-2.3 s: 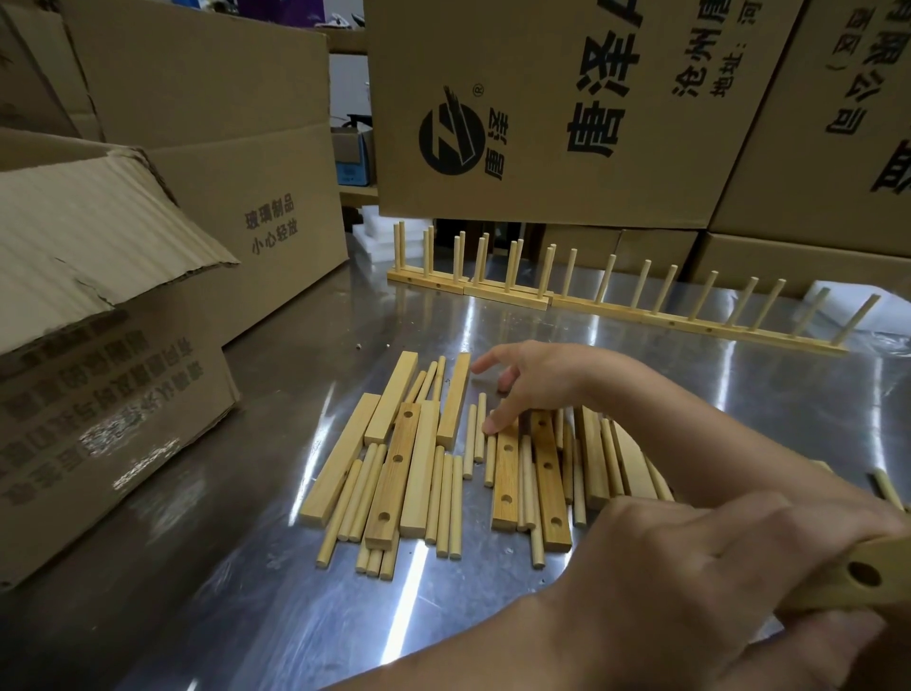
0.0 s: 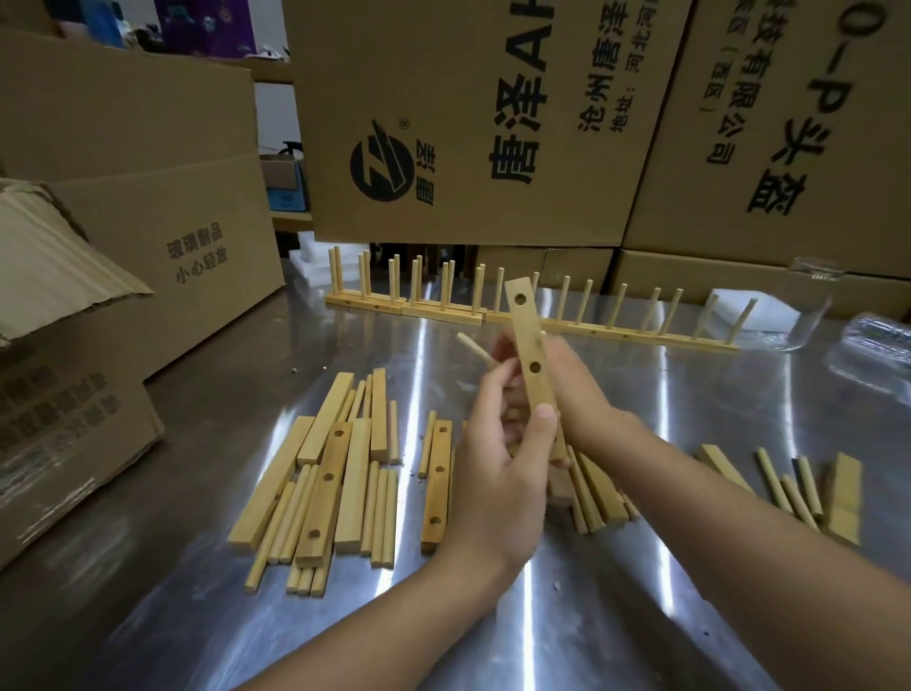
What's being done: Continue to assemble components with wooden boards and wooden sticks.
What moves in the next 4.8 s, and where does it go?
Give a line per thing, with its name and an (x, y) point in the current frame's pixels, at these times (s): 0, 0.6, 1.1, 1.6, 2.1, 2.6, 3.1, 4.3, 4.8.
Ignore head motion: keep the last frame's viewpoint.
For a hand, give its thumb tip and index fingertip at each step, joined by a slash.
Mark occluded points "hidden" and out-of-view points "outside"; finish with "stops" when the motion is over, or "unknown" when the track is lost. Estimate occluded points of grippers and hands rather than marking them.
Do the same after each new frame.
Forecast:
wooden board with drilled holes: (534, 363) (540, 361) (531, 344) (560, 347) (590, 343) (511, 421) (521, 408) (545, 439) (525, 430)
round wooden stick: (487, 356) (585, 410) (580, 410) (597, 417) (604, 421) (545, 471) (549, 475) (569, 512) (568, 518)
left hand: (547, 399)/(535, 351) (560, 402)/(522, 338) (549, 392)/(545, 357) (560, 412)/(547, 377) (568, 424)/(568, 386) (514, 371)/(541, 432) (523, 351)/(548, 422) (547, 391)/(553, 437) unknown
right hand: (501, 356)/(497, 357) (612, 421)/(585, 437) (599, 429)/(583, 430) (608, 443)/(598, 435) (610, 433)/(591, 461) (542, 500)/(557, 511) (530, 500)/(523, 544) (528, 519)/(535, 485) (515, 535)/(529, 485)

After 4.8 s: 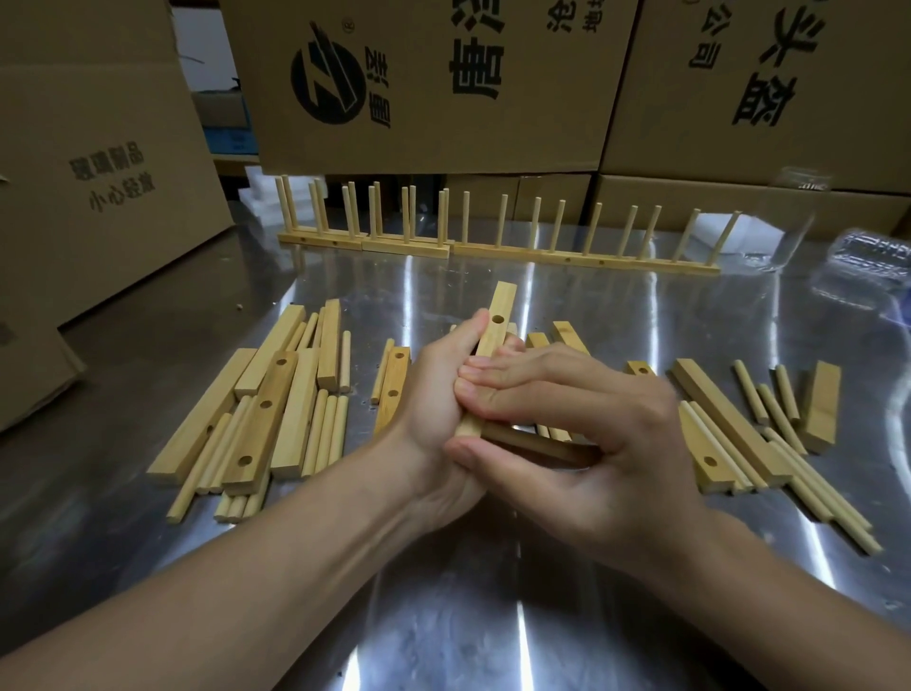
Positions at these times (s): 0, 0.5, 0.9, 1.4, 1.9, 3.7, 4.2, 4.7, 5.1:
wooden board with drilled holes: (472, 331) (447, 319) (425, 292) (429, 295) (450, 312) hidden (497, 365) (490, 339) (510, 319)
round wooden stick: (538, 445) (532, 394) (522, 360) (518, 370) (522, 399) hidden (569, 437) (566, 387) (567, 369)
round wooden stick: (382, 370) hidden hidden hidden hidden hidden (573, 334) (558, 377) (623, 316)
right hand: (456, 438)/(472, 385) (500, 386)/(499, 330) (499, 378)/(505, 361) (497, 370)/(498, 373) (479, 406)/(474, 408) unknown

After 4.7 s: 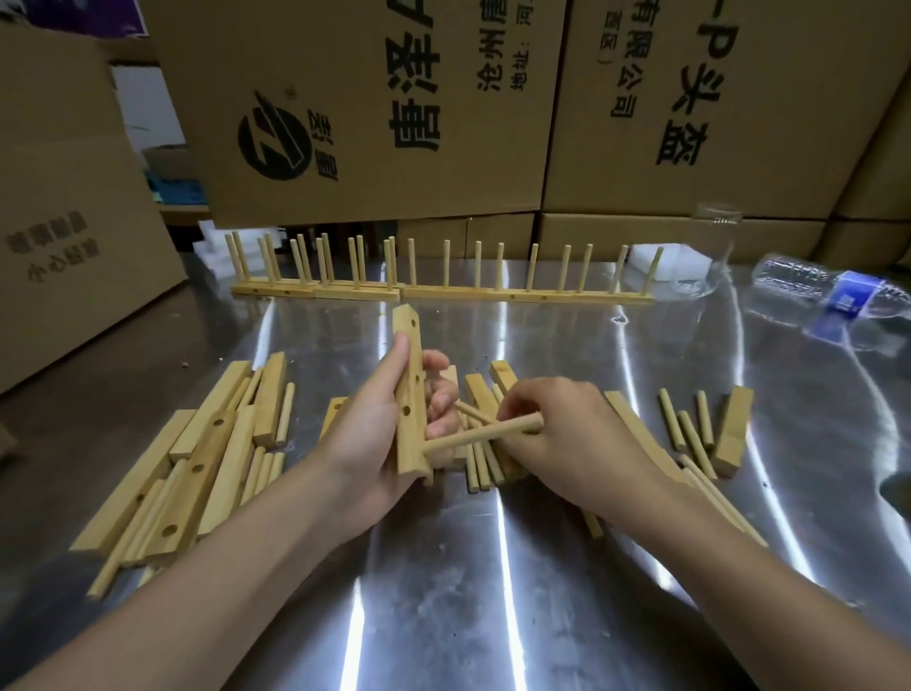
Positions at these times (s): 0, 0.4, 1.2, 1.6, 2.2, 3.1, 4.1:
wooden board with drilled holes: (411, 392) (434, 369) (452, 384) (458, 386) (461, 390) (479, 380) (433, 384)
round wooden stick: (484, 433) (489, 414) (504, 465) (515, 486) (516, 495) (509, 491) (491, 452)
round wooden stick: (487, 419) (534, 363) (514, 391) (517, 396) (516, 405) hidden (528, 349)
left hand: (412, 332)/(452, 369) (428, 320)/(471, 331) (459, 329)/(505, 359) (459, 328)/(501, 364) (468, 338)/(502, 377) (499, 340)/(500, 385) (425, 315)/(460, 365)
right hand: (500, 424)/(503, 428) (551, 363)/(548, 366) (489, 388)/(484, 399) (493, 394)/(485, 404) (494, 402)/(470, 412) (483, 399)/(473, 422) (564, 332)/(540, 335)

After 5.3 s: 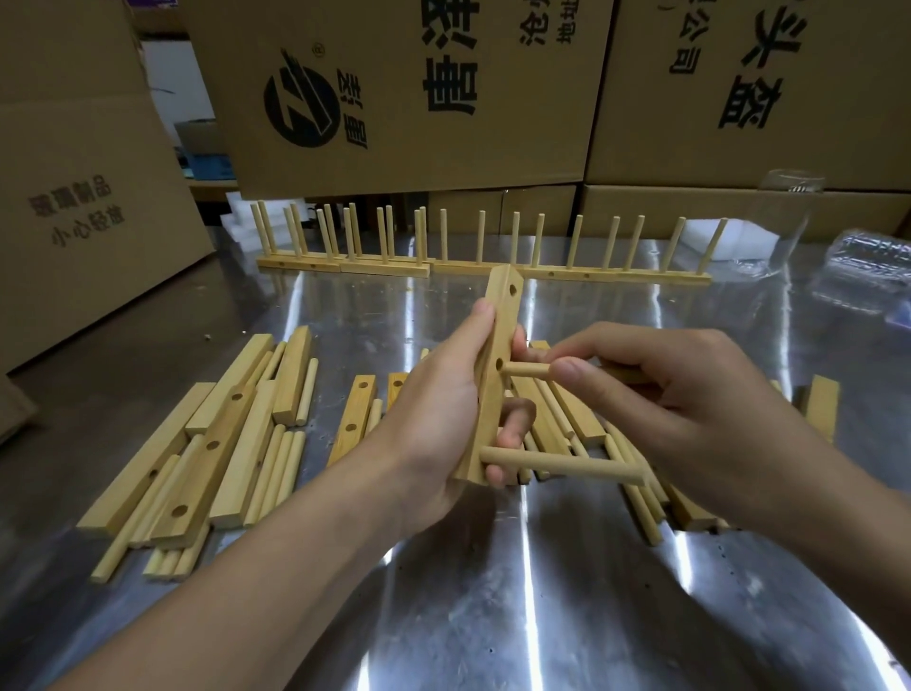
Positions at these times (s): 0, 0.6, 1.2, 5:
wooden board with drilled holes: (492, 373) (496, 378) (509, 355) hidden
round wooden stick: (561, 463) (573, 490) (566, 489) hidden
round wooden stick: (572, 373) (572, 385) (564, 393) hidden
round wooden stick: (307, 390) (307, 390) (307, 390) (334, 354)
left hand: (494, 297)/(538, 354) (494, 297)/(536, 368) (509, 296)/(565, 358) unknown
right hand: (562, 368)/(534, 381) (544, 368)/(525, 394) (548, 371)/(535, 432) (312, 358)/(340, 327)

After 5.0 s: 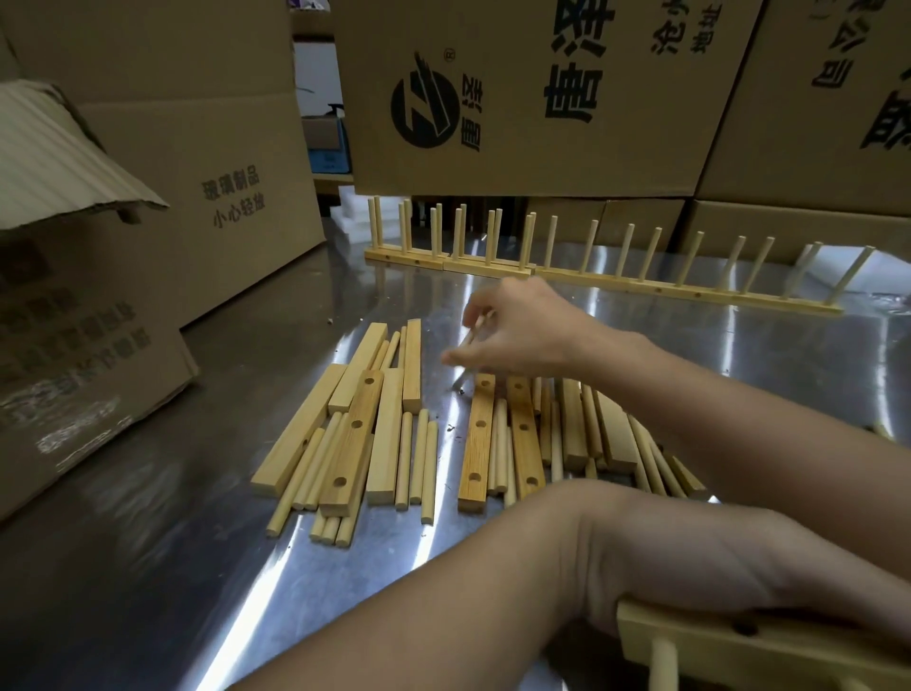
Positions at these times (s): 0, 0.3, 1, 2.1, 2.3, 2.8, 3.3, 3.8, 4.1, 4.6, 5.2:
wooden board with drilled holes: hidden (680, 448) (598, 369) (627, 379) (635, 384) (653, 396) (667, 381) (608, 437) (623, 463) (617, 468) (607, 441)
round wooden stick: hidden (580, 566) (632, 474) (645, 501) (651, 505) (685, 524) (692, 518) (665, 563) (698, 595) (692, 594) (691, 554)
round wooden stick: hidden (727, 515) (666, 395) (700, 424) (706, 430) (737, 449) (746, 443) (695, 465) (717, 486) (713, 487) (693, 451)
round wooden stick: (470, 350) (626, 243) (799, 366) (838, 360) (847, 359) (867, 372) outside (831, 375) (837, 383) (835, 386) (792, 362)
right hand: (440, 351)/(460, 325) (638, 216)/(602, 248) (730, 334)/(711, 376) (721, 336)/(706, 359) (725, 332)/(714, 357) (730, 337)/(697, 375) (748, 323)/(701, 374) (689, 369)/(675, 397) (687, 376)/(690, 414) (686, 374)/(692, 434) (688, 376)/(690, 400)

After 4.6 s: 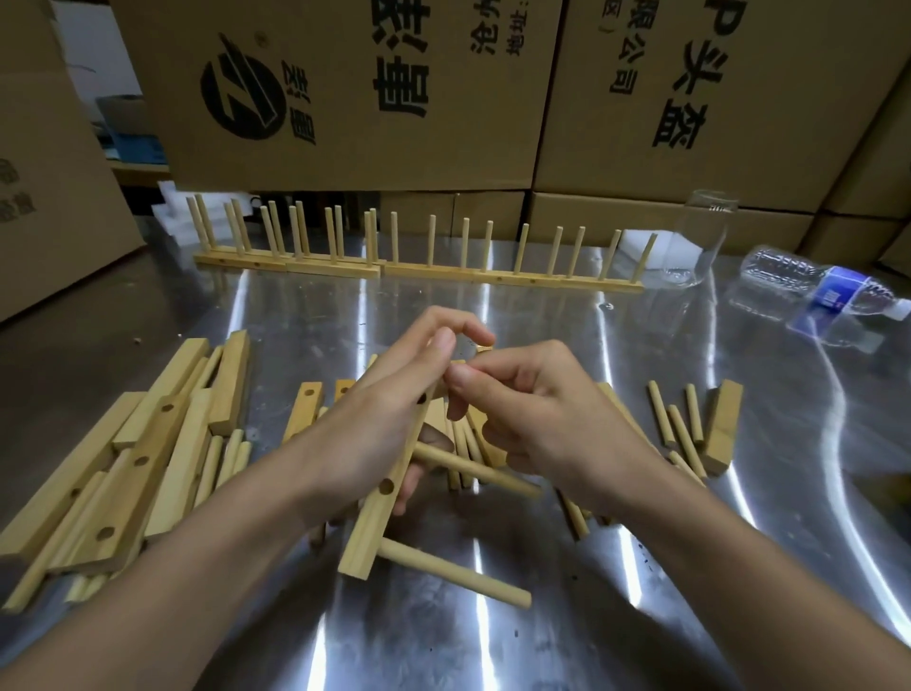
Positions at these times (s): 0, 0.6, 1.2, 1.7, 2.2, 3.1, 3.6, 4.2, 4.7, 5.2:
wooden board with drilled holes: (394, 467) (393, 441) (407, 460) (403, 459) (404, 461) (405, 468) (401, 448) (425, 416) (410, 391) (429, 410)
round wooden stick: (454, 573) (464, 533) (474, 557) (477, 557) (474, 558) (487, 574) (481, 552) (497, 512) (427, 523) (427, 554)
round wooden stick: (477, 470) (469, 438) (483, 458) (481, 453) (483, 458) (494, 462) (486, 446) (502, 419) (471, 435) (483, 471)
round wooden stick: (491, 382) (479, 370) (490, 379) (486, 371) (481, 376) (500, 376) (484, 363) (512, 339) (500, 353) (522, 387)
left hand: (451, 322)/(496, 334) (433, 321)/(476, 312) (449, 323)/(490, 327) (442, 309)/(494, 310) (440, 317)/(495, 313) (444, 320)/(500, 315) (448, 310)/(497, 302) (454, 310)/(475, 338) (436, 298)/(454, 356) (465, 320)/(479, 382)
right hand: (459, 368)/(468, 423) (466, 369)/(470, 391) (447, 368)/(432, 386) (455, 358)/(436, 376) (448, 362)/(436, 386) (461, 364)/(435, 381) (457, 348)/(443, 385) (495, 326)/(499, 338) (572, 255)/(464, 297) (623, 253)/(462, 302)

